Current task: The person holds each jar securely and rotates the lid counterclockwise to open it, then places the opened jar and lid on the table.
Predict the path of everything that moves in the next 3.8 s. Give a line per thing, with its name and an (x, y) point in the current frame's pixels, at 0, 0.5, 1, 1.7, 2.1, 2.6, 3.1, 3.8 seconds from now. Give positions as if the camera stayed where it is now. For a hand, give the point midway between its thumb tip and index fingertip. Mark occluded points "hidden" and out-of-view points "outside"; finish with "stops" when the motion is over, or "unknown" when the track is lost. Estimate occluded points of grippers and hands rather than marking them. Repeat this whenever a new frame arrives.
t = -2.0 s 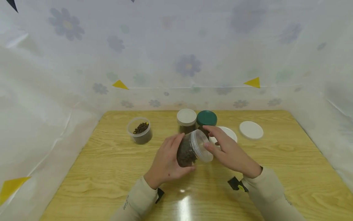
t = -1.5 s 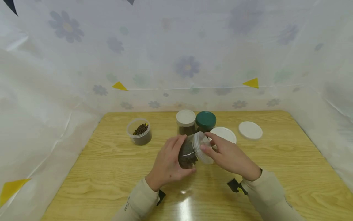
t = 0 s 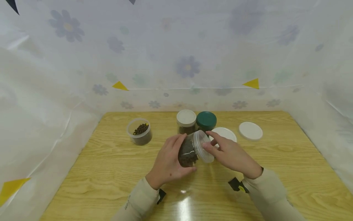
right hand: (205, 138) (201, 143) (201, 144) (205, 135) (202, 139) (201, 145) (203, 139) (204, 137)

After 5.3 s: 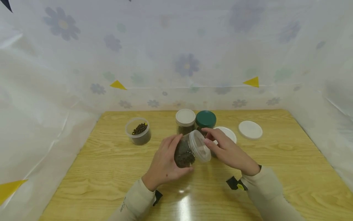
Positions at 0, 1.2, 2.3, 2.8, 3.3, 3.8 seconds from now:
right hand: (203, 135) (199, 146) (199, 142) (200, 145) (200, 145) (202, 142)

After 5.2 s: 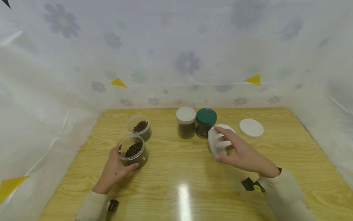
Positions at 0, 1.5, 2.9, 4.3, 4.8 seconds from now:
transparent plastic lid: (217, 142) (254, 146) (257, 149) stops
wide jar with dark contents: (212, 147) (212, 147) (212, 147) (225, 150) (226, 149)
left hand: (130, 153) (157, 144) (164, 141) (232, 137) (235, 139)
right hand: (216, 142) (254, 145) (249, 134) (244, 139) (248, 142)

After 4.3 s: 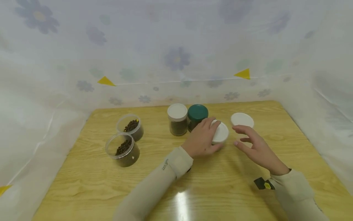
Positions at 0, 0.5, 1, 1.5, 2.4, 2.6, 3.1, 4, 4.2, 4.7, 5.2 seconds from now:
wide jar with dark contents: (216, 146) (218, 146) (217, 146) (216, 152) (204, 153) (205, 153) (197, 143) (189, 146) (186, 146) stops
wide white ribbed screw lid: (219, 132) (221, 133) (221, 133) (220, 139) (205, 140) (205, 138) (200, 127) (200, 135) (202, 135) (200, 138) (200, 140)
left hand: (223, 133) (226, 134) (227, 134) (225, 140) (211, 140) (208, 139) (195, 131) (197, 140) (194, 143) (191, 145) (193, 147)
right hand: (235, 134) (239, 137) (238, 137) (235, 137) (209, 143) (207, 141) (205, 133) (199, 133) (198, 134) (197, 136) (194, 140)

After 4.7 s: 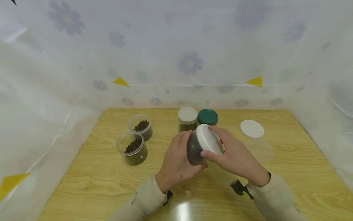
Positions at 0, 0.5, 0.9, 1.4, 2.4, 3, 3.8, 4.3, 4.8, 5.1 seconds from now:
wide jar with dark contents: (196, 149) (196, 151) (194, 155) (192, 153) (190, 154) (190, 153) (192, 155) (192, 159) (188, 156) (188, 156)
wide white ribbed screw lid: (210, 141) (210, 144) (207, 146) (206, 145) (204, 148) (204, 147) (205, 149) (206, 152) (201, 149) (202, 149)
left hand: (201, 148) (203, 150) (202, 152) (200, 150) (197, 152) (196, 151) (198, 154) (198, 155) (195, 153) (195, 153)
right hand: (207, 139) (204, 143) (204, 147) (206, 144) (205, 148) (206, 147) (206, 144) (208, 153) (209, 145) (208, 141)

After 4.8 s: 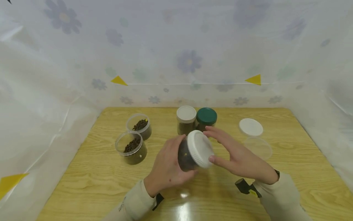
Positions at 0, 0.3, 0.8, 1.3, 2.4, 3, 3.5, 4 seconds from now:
right hand: (208, 145) (208, 141) (202, 143) (201, 150) (205, 140) (199, 151) (203, 150) (205, 140)

